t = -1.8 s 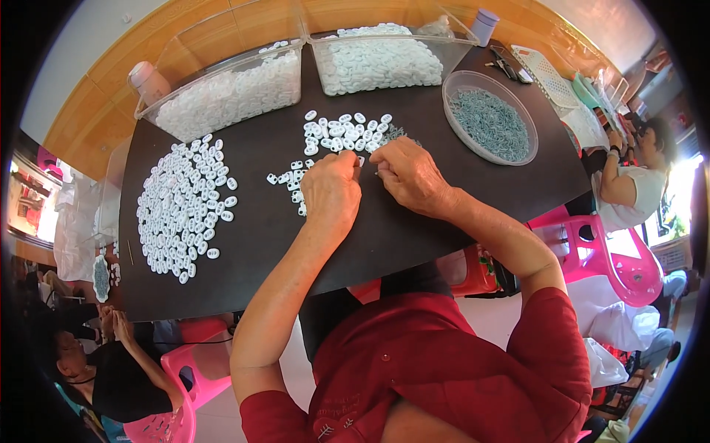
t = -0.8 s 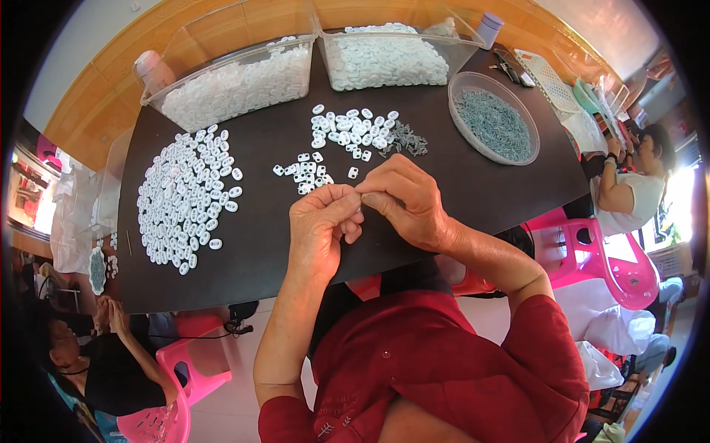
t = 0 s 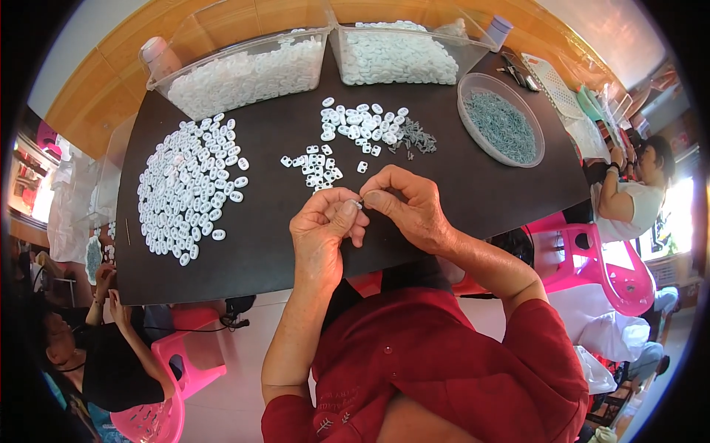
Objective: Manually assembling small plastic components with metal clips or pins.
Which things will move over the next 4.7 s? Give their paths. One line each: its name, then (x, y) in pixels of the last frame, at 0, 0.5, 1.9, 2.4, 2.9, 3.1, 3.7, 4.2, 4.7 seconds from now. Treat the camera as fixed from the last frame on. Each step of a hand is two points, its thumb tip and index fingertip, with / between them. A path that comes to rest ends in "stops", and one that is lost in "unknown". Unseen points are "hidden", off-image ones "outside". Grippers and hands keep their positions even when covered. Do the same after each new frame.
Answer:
right hand: (371, 197)/(367, 196) (373, 198)/(370, 196) (367, 203)/(368, 202) (368, 204)/(367, 203) (369, 202)/(368, 203) (370, 202)/(367, 204) (367, 206)/(368, 205) (363, 210)/(366, 209) (366, 204)/(367, 205)

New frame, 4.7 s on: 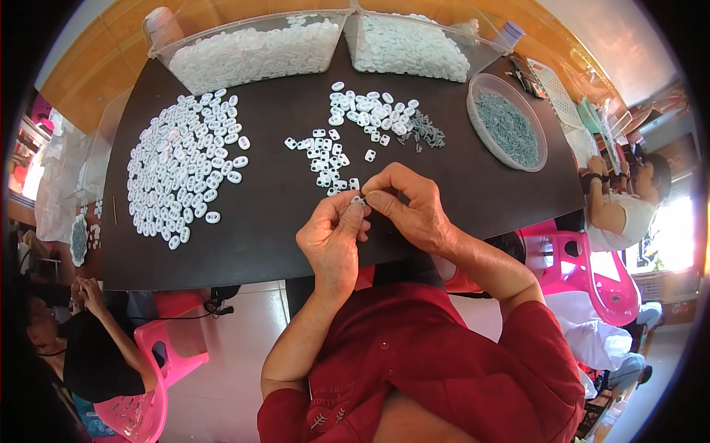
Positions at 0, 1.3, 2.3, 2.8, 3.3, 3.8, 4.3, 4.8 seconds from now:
white oval plastic cover: hidden (395, 131) (372, 178) (368, 183) (362, 185) (359, 190) (358, 193) (358, 197)
right hand: (373, 194)/(374, 195) (402, 133)/(402, 126) (379, 175)/(368, 173) (372, 178)/(364, 184) (371, 184)/(360, 181) (369, 190)/(360, 185) (371, 193)/(364, 186) (372, 196)/(360, 187)

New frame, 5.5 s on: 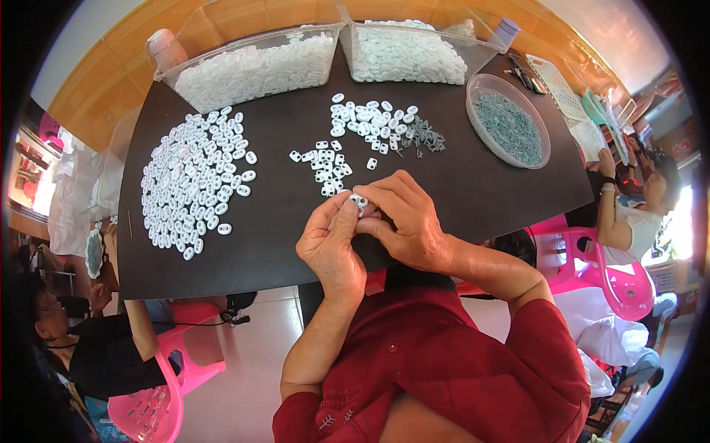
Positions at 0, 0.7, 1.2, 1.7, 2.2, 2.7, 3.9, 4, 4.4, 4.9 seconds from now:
white oval plastic cover: (358, 202) (364, 204) (361, 207) (358, 209) (357, 212) (357, 214) (349, 217) (349, 218) (351, 220) (356, 220)
left hand: (348, 203)/(349, 191) (355, 206)/(354, 194) (354, 211)/(351, 192) (348, 214)/(350, 199) (346, 217)/(347, 201) (345, 220)/(348, 207) (330, 223)/(340, 214) (331, 224)/(340, 214) stops
right hand: (366, 217)/(359, 192) (372, 215)/(367, 192) (366, 221)/(363, 195) (364, 220)/(362, 197) (362, 223)/(364, 202) (364, 223)/(365, 204) (350, 225)/(354, 202) (349, 225)/(354, 203) (354, 221)/(358, 208) (358, 223)/(361, 206)

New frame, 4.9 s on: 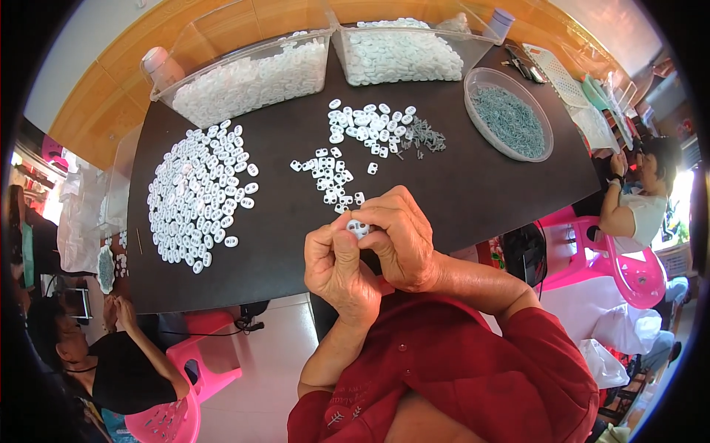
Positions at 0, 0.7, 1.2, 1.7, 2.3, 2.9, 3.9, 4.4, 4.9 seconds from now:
white oval plastic cover: (357, 228) (353, 227) (389, 188) hidden hidden hidden hidden hidden hidden
small white rectangular plastic insert: (373, 168) (373, 168) (373, 168) (373, 168) (369, 183) (364, 200) (366, 218) stops
left hand: (336, 237)/(346, 224) (339, 232)/(346, 227) (363, 219)/(356, 196) (356, 183)/(358, 171) (362, 174)/(367, 164) (370, 202)/(367, 200) (367, 218)/(369, 215) (366, 217)/(366, 213) (367, 221)/(368, 219)
right hand: (360, 231)/(361, 215) (358, 226)/(358, 217) (397, 192)/(398, 182) (436, 14)/(435, 11) (418, 152)/(417, 148) (399, 169)/(408, 169) (381, 220)/(378, 206) (380, 217)/(378, 203) (379, 219)/(377, 211)

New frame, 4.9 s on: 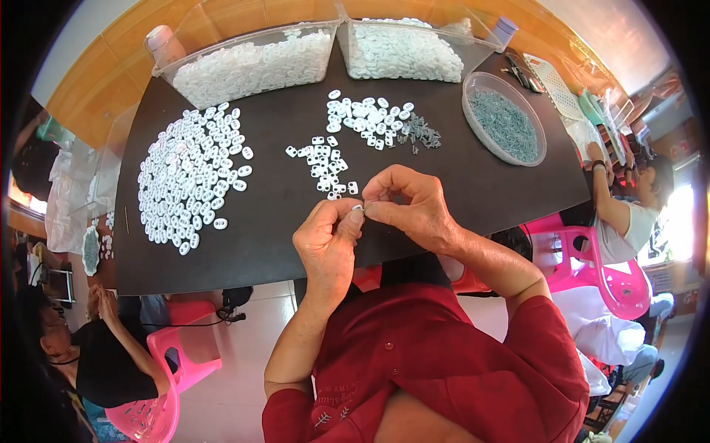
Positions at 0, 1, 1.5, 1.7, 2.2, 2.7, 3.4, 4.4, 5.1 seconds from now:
small white rectangular plastic insert: (357, 208) (353, 205) (350, 200) (350, 200) (350, 199) (347, 194) (350, 201) stops
small grey pin clip: (364, 208) (361, 201) (359, 198) (359, 199) (359, 197) (355, 192) (356, 197) hidden hidden
white oval plastic cover: hidden hidden hidden hidden (360, 120) (365, 178) (361, 188) (357, 192) (354, 195)
left hand: (360, 208)/(361, 206) (356, 206)/(357, 203) (351, 200)/(353, 194) (350, 200)/(352, 194) (351, 200)/(352, 194) (347, 195)/(348, 186) (350, 204)/(350, 191) (353, 206)/(351, 194) (353, 205)/(348, 187)
right hand: (372, 208)/(371, 199) (366, 203)/(363, 196) (383, 127)/(380, 120) (367, 125)/(365, 119) (367, 121)/(365, 113) (370, 175)/(365, 172) (368, 180)/(360, 180) (364, 188)/(357, 183) (365, 190)/(356, 186)

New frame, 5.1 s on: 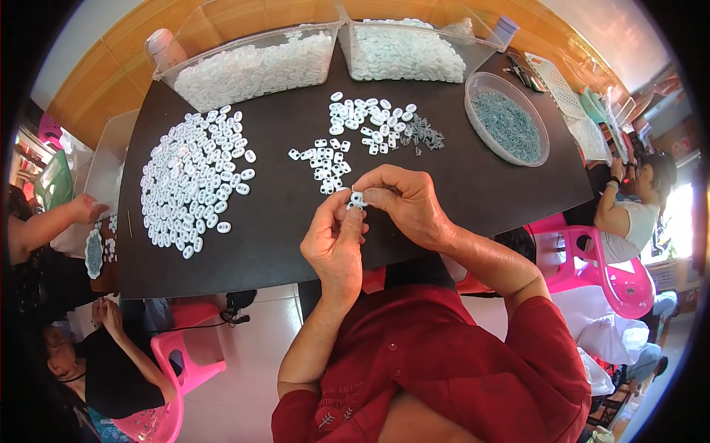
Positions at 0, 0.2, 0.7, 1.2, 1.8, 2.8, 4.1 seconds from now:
right hand: (368, 193)/(359, 190) (368, 194)/(360, 190) (368, 197)/(361, 194) (366, 215)/(354, 194) (366, 212)/(360, 191) (370, 207)/(361, 199) (362, 219)/(358, 195)

